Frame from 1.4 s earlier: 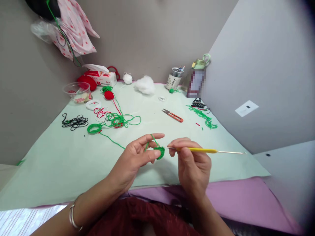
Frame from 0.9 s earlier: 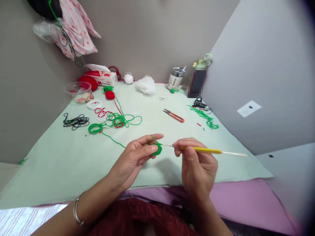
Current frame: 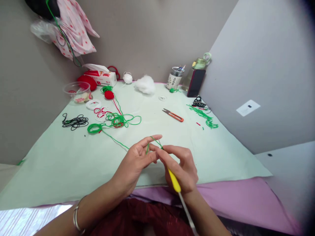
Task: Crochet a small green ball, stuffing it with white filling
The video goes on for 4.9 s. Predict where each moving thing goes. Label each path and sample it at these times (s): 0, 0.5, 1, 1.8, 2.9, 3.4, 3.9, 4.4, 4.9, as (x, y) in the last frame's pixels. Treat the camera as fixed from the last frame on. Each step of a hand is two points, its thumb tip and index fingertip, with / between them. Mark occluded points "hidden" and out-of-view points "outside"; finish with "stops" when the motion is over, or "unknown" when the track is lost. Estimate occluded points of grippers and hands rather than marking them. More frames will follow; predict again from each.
yellow-handled crochet hook: (175, 182) (185, 171) (197, 150) (204, 161) (197, 152) (195, 151) (201, 155) (207, 157) (200, 161)
loose coil of green yarn: (94, 128) (96, 129) (96, 130) (101, 131) (101, 131) (103, 132) (104, 132) (106, 133) (107, 133)
left hand: (163, 148)/(162, 135) (164, 148)/(161, 133) (164, 151)/(166, 138) (163, 148)/(165, 137) (164, 149)/(163, 131) (167, 154)/(167, 137) (161, 150)/(161, 138) (163, 148)/(164, 137) (163, 146)/(165, 138)
right hand: (164, 157)/(157, 152) (166, 155)/(160, 149) (176, 146)/(168, 145) (180, 153)/(171, 149) (175, 147)/(169, 146) (175, 147)/(168, 147) (179, 151)/(169, 149) (185, 151)/(174, 149) (176, 151)/(170, 147)

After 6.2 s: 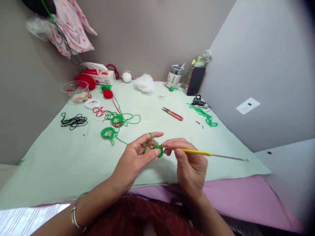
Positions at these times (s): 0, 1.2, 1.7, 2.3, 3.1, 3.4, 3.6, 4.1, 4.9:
yellow-handled crochet hook: (198, 152) (193, 154) (195, 148) (199, 149) (203, 158) (199, 172) (177, 182) (184, 171) (195, 144)
small green crochet piece: (159, 151) (158, 152) (159, 153) (155, 150) (154, 148) (154, 147) (160, 150) (158, 152) (158, 153)
loose coil of green yarn: (108, 133) (110, 135) (111, 135) (110, 135) (111, 134) (111, 135) (113, 136) (116, 135) (117, 136)
left hand: (163, 148)/(164, 133) (164, 148)/(163, 133) (164, 149)/(163, 134) (160, 149)/(160, 137) (159, 148)/(159, 136) (160, 148)/(159, 138) (164, 148)/(162, 133) (164, 146)/(162, 132) (161, 149)/(162, 137)
right hand: (175, 146)/(167, 146) (169, 149)/(162, 147) (178, 146)/(171, 147) (181, 147)/(171, 148) (178, 151)/(168, 149) (169, 157)/(161, 152) (163, 157)/(156, 152) (165, 154)/(159, 149) (184, 143)/(173, 145)

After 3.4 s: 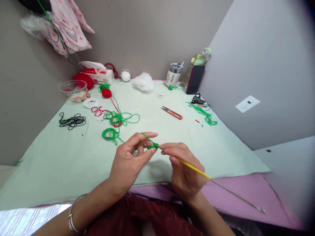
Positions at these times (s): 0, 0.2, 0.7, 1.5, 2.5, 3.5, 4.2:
yellow-handled crochet hook: (198, 171) (176, 182) (183, 170) (194, 144) (176, 177) (200, 152) (191, 174)
small green crochet piece: (153, 146) (159, 149) (157, 152) (158, 153) (157, 156) (156, 151) (160, 153)
loose coil of green yarn: (109, 134) (112, 136) (115, 135) (116, 136) (119, 136) (120, 135) (124, 136)
left hand: (159, 147)/(158, 137) (163, 148)/(161, 132) (163, 145)/(161, 131) (160, 148)/(161, 137) (164, 146)/(163, 135) (160, 148)/(161, 138) (162, 147)/(161, 134)
right hand: (168, 156)/(160, 152) (163, 156)/(155, 152) (164, 153)/(158, 149) (183, 142)/(172, 145) (163, 155)/(157, 148) (180, 149)/(169, 147) (169, 156)/(162, 150)

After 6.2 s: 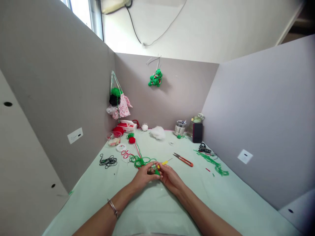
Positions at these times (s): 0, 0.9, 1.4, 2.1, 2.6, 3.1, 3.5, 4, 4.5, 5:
yellow-handled crochet hook: (164, 163) (165, 163) (178, 171) (178, 184) (167, 172) (171, 174) (174, 178) (159, 211) (162, 201) (169, 181)
small green crochet piece: (157, 171) (156, 173) (157, 180) (144, 181) (145, 183) (145, 184) (145, 184) (147, 186) stops
left hand: (161, 177)/(161, 163) (164, 180)/(162, 167) (158, 176)/(156, 164) (147, 175)/(149, 166) (146, 178)/(146, 167) (145, 180)/(146, 171) (146, 182)/(147, 174) (149, 180)/(149, 168) (151, 179)/(149, 169) (150, 179)/(151, 170)
right hand: (159, 163)/(156, 167) (157, 164)/(155, 169) (166, 170)/(161, 173) (163, 179)/(156, 179) (160, 172)/(154, 176) (163, 175)/(155, 178) (163, 178)/(154, 180) (152, 192)/(144, 185) (152, 186)/(145, 180) (155, 179)/(149, 179)

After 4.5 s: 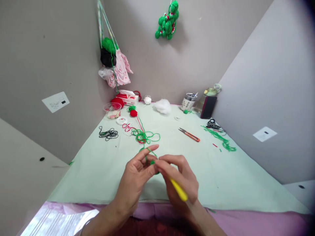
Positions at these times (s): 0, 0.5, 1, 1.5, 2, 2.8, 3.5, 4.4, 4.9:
yellow-handled crochet hook: (179, 190) (190, 166) (185, 157) (187, 154) (195, 175) (194, 173) (191, 160) (195, 162) (192, 155)
left hand: (161, 161)/(157, 146) (161, 161)/(160, 148) (161, 164)/(163, 151) (156, 162)/(158, 151) (154, 165)/(159, 155) (164, 162)/(160, 145) (159, 161)/(161, 150) (159, 160)/(159, 146) (161, 162)/(159, 149)
right hand: (162, 168)/(154, 163) (167, 161)/(160, 161) (177, 154)/(169, 160) (179, 151)/(171, 159) (172, 168)/(163, 170) (171, 164)/(164, 164) (176, 158)/(169, 160) (178, 159)/(169, 162) (181, 155)/(171, 160)

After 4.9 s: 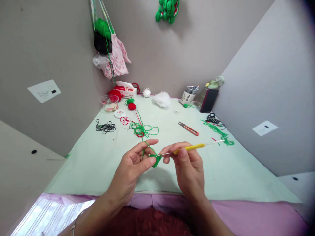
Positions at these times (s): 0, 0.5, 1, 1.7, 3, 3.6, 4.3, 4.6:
yellow-handled crochet hook: (192, 147) (198, 157) (197, 163) (189, 149) (188, 148) (186, 153) (170, 191) (191, 155)
left hand: (158, 155)/(157, 141) (156, 152)/(157, 141) (154, 151)/(157, 144) (157, 160)/(158, 145) (162, 160)/(165, 146) (162, 161)/(160, 143) (160, 156)/(156, 139) (158, 155)/(159, 140)
right hand: (180, 148)/(169, 152) (177, 153)/(167, 154) (173, 155)/(165, 154) (176, 149)/(167, 153) (178, 149)/(170, 155) (172, 152)/(164, 156) (160, 166)/(152, 162) (174, 151)/(165, 153)

